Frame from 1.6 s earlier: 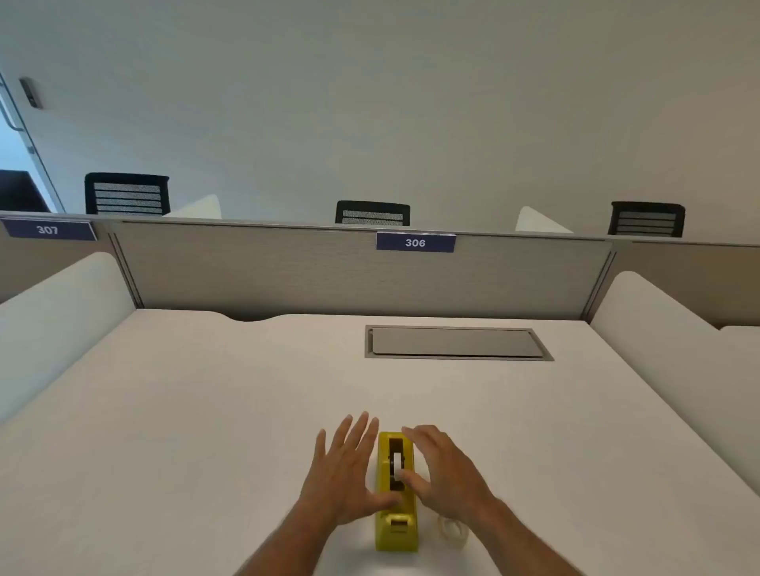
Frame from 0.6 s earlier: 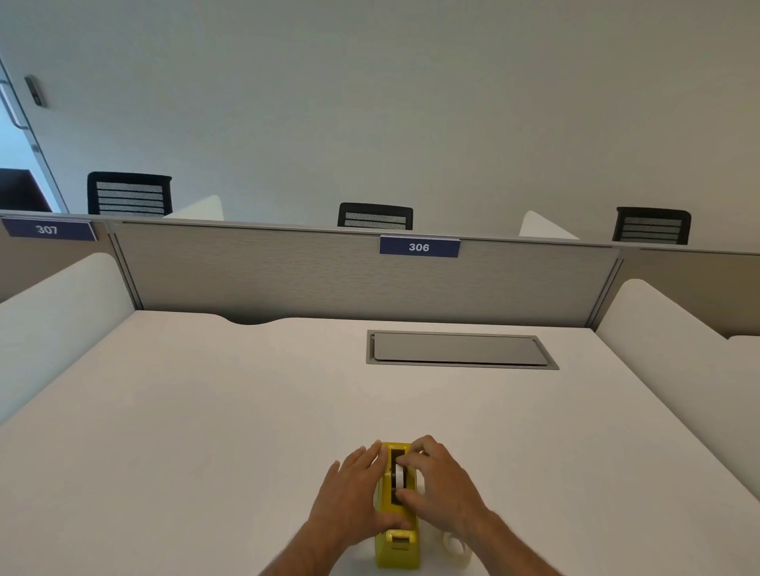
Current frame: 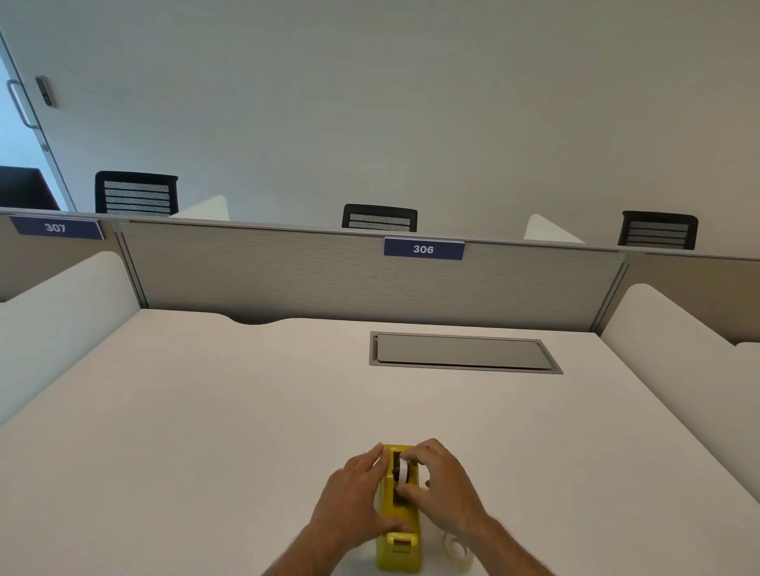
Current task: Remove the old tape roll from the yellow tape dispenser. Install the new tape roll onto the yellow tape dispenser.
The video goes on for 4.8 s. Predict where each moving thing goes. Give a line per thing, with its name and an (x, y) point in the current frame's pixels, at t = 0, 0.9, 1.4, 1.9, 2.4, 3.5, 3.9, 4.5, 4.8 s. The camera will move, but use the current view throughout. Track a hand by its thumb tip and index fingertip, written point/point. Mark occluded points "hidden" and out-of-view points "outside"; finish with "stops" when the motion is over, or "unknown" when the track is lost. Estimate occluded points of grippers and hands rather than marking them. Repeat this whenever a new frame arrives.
thin white tape roll: (403, 472) (409, 460) (407, 475) (410, 482) (409, 484) (450, 498) (450, 501) (449, 499) hidden
full clear tape roll: (458, 551) (458, 551) (458, 551) (458, 551) (458, 551) (458, 551) (458, 551) (447, 532) (429, 483)
black dispenser spindle: (398, 472) (414, 460) (410, 475) (411, 481) (410, 483) (398, 482) (399, 482) (400, 482) (407, 483)
left hand: (412, 524)/(387, 441) (389, 459)/(390, 440) (401, 473)/(416, 470) (403, 478)/(420, 472) (402, 478)/(419, 473) (388, 481)/(391, 466) (389, 484)/(392, 469) (390, 484)/(393, 469) (398, 485)/(400, 471)
right hand: (392, 483)/(397, 454) (399, 476)/(404, 446) (400, 492)/(400, 463) (397, 495)/(400, 469) (399, 492)/(399, 469) (453, 498)/(455, 502) (451, 496)/(455, 493) (426, 540)/(433, 508) (418, 509)/(422, 472)

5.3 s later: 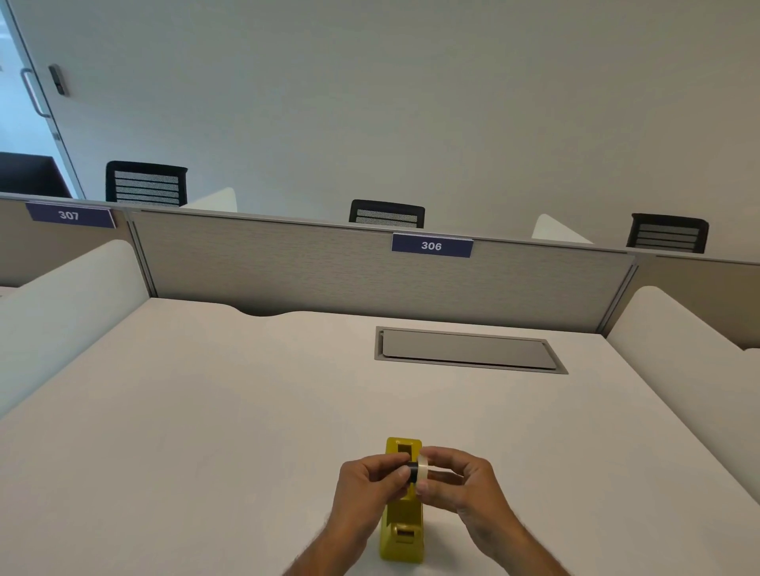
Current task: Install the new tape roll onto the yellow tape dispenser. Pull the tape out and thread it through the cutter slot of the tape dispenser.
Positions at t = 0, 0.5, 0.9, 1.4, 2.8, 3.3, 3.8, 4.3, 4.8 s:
full clear tape roll: (423, 473) (416, 477) (411, 470) (407, 466) (405, 473) stops
left hand: (406, 474)/(408, 457) (407, 477)/(418, 458) (395, 475)/(396, 445) (411, 512)/(384, 443) (399, 493)/(394, 446) (409, 486)/(408, 449) (411, 484)/(407, 452) (416, 487)/(410, 457) (414, 485)/(406, 453)
right hand: (414, 497)/(418, 459) (410, 511)/(412, 462) (404, 500)/(409, 458) (400, 488)/(401, 449) (397, 489)/(397, 446) (403, 469)/(393, 455) (400, 474)/(396, 461) stops

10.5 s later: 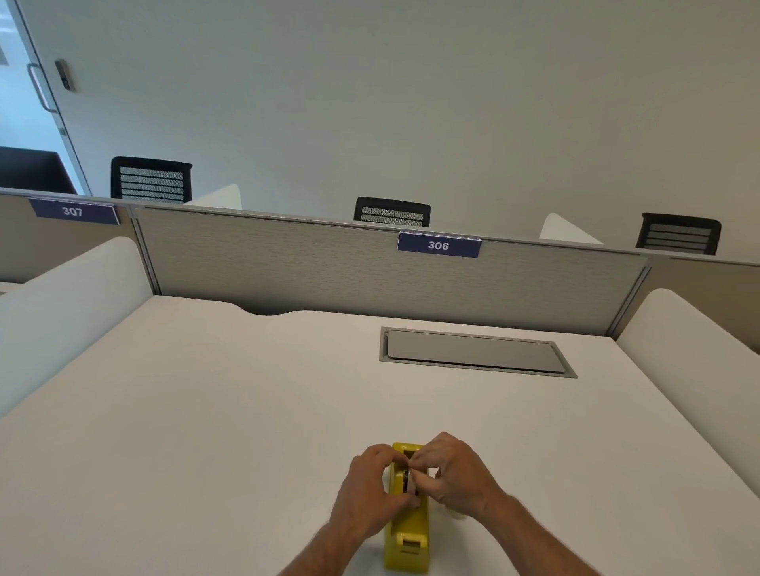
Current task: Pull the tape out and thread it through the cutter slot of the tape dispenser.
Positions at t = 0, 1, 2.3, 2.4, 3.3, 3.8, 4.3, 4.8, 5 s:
left hand: (424, 497)/(411, 462) (427, 493)/(411, 461) (425, 496)/(414, 452) (426, 495)/(414, 452) (426, 497)/(413, 453) (426, 497)/(412, 453) (426, 496)/(411, 452) (423, 514)/(405, 445) (414, 527)/(405, 446)

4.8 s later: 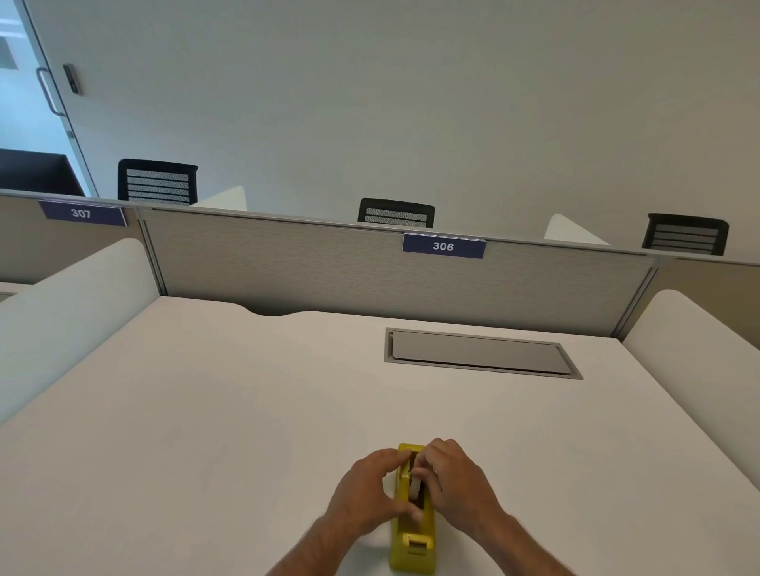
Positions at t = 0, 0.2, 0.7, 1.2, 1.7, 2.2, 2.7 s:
left hand: (429, 515)/(411, 446) (420, 528)/(411, 447) stops
right hand: (416, 460)/(419, 466) (412, 466)/(414, 468) (414, 485)/(414, 486) (414, 521)/(417, 520) (414, 539)/(418, 537) (408, 562)/(413, 550) (415, 539)/(421, 550)

